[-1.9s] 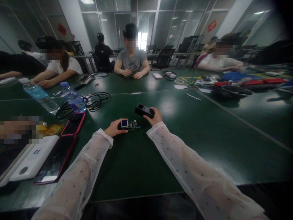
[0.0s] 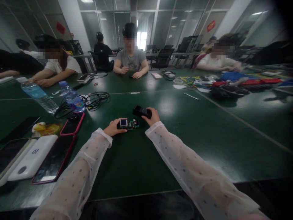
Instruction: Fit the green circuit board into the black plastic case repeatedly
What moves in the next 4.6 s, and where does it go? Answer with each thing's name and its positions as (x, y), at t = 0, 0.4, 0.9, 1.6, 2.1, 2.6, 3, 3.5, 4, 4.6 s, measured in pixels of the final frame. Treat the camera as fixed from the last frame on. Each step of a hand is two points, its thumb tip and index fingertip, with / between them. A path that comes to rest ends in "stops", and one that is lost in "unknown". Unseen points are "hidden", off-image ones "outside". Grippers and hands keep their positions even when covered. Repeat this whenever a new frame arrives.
black plastic case: (142, 112) (132, 119) (131, 122) (129, 123) stops
left hand: (127, 131)/(127, 120) (126, 133)/(126, 119) (125, 133)/(124, 114) (126, 133)/(123, 114) (127, 132)/(126, 117) unknown
right hand: (142, 117)/(146, 109) (133, 125)/(135, 114) (133, 128)/(134, 117) (132, 130)/(132, 118) (133, 131)/(131, 120) stops

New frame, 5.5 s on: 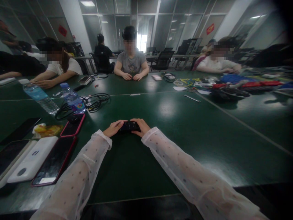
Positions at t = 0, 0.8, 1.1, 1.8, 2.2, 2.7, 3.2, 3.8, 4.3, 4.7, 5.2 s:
black plastic case: (128, 126) (130, 125) (134, 119) (141, 115) (141, 116) (141, 116) (141, 115) (138, 114) (130, 123) (130, 126) (129, 126)
left hand: (124, 121)/(127, 122) (126, 135)/(127, 120) (126, 134)/(126, 121) (126, 133)/(127, 121) (126, 133)/(127, 122) (126, 133)/(127, 122) (127, 133)/(127, 121) (126, 133)/(124, 116) (126, 133)/(120, 112) (127, 133)/(123, 114) (126, 126)/(125, 117)
right hand: (133, 132)/(131, 121) (133, 132)/(132, 121) (135, 125)/(136, 116) (143, 120)/(144, 112) (143, 120)/(144, 112) (142, 120)/(144, 111) (143, 120)/(144, 112) (139, 120)/(142, 111) (134, 130)/(133, 118) (133, 132)/(131, 121) (133, 133)/(130, 122)

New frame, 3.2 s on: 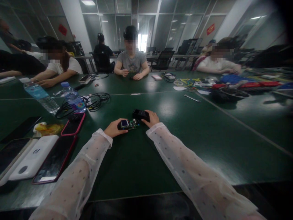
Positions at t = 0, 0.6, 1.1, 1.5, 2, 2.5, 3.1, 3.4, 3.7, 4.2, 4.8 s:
black plastic case: (141, 115) (138, 113) (131, 122) (130, 125) (129, 126) (129, 127) (130, 126) (129, 127) (130, 127) (130, 127) (129, 125)
left hand: (127, 132)/(128, 120) (127, 132)/(124, 115) (127, 132)/(121, 111) (128, 132)/(124, 113) (126, 126)/(125, 116) (124, 120)/(127, 119) (125, 121)/(128, 121) (125, 121)/(128, 122) (126, 122)/(129, 122) (126, 122)/(129, 123) (124, 119)/(128, 121)
right hand: (143, 120)/(145, 111) (139, 119)/(142, 111) (134, 129)/(133, 117) (134, 132)/(132, 120) (133, 132)/(130, 121) (133, 132)/(130, 122) (131, 133)/(130, 121) (133, 126)/(133, 120) (134, 126)/(134, 119) (135, 124)/(135, 120) (134, 123)/(133, 122)

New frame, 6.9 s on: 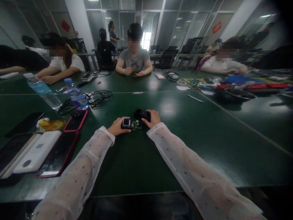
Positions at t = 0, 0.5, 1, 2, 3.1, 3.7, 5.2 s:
black plastic case: (142, 114) (143, 112) (133, 121) (133, 122) (132, 125) stops
left hand: (130, 131)/(129, 118) (130, 131)/(129, 118) (129, 132)/(126, 114) (125, 120)/(128, 114) (128, 123)/(130, 119) (129, 122)/(131, 119) (127, 118)/(130, 121)
right hand: (143, 119)/(146, 111) (144, 116)/(147, 109) (134, 127)/(134, 117) (135, 129)/(135, 117) (136, 130)/(132, 121) stops

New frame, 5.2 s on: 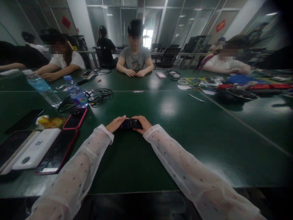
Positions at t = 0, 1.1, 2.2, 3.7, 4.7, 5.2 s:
black plastic case: (131, 123) (144, 113) (143, 113) (132, 119) (131, 123) (131, 123)
left hand: (126, 116)/(130, 119) (128, 129)/(129, 117) (128, 129)/(129, 117) (128, 130)/(126, 111) (128, 127)/(129, 117) (127, 119)/(130, 118)
right hand: (135, 129)/(132, 119) (144, 118)/(146, 110) (143, 118)/(147, 109) (135, 123)/(136, 114) (135, 129)/(133, 119) (135, 129)/(133, 119)

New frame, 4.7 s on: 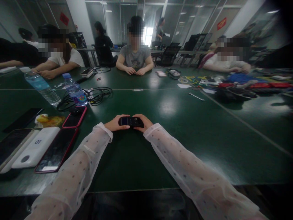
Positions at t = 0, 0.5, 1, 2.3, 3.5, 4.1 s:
black plastic case: (131, 122) (131, 122) (132, 122) (147, 108) (142, 112) (142, 112)
left hand: (128, 126)/(129, 116) (127, 117)/(130, 117) (127, 117)/(131, 117) (125, 116)/(129, 117) (129, 125)/(126, 118) (129, 126)/(127, 120)
right hand: (135, 128)/(133, 117) (135, 128)/(133, 118) (135, 128)/(133, 117) (146, 112)/(152, 107) (144, 117)/(145, 109) (144, 118)/(146, 109)

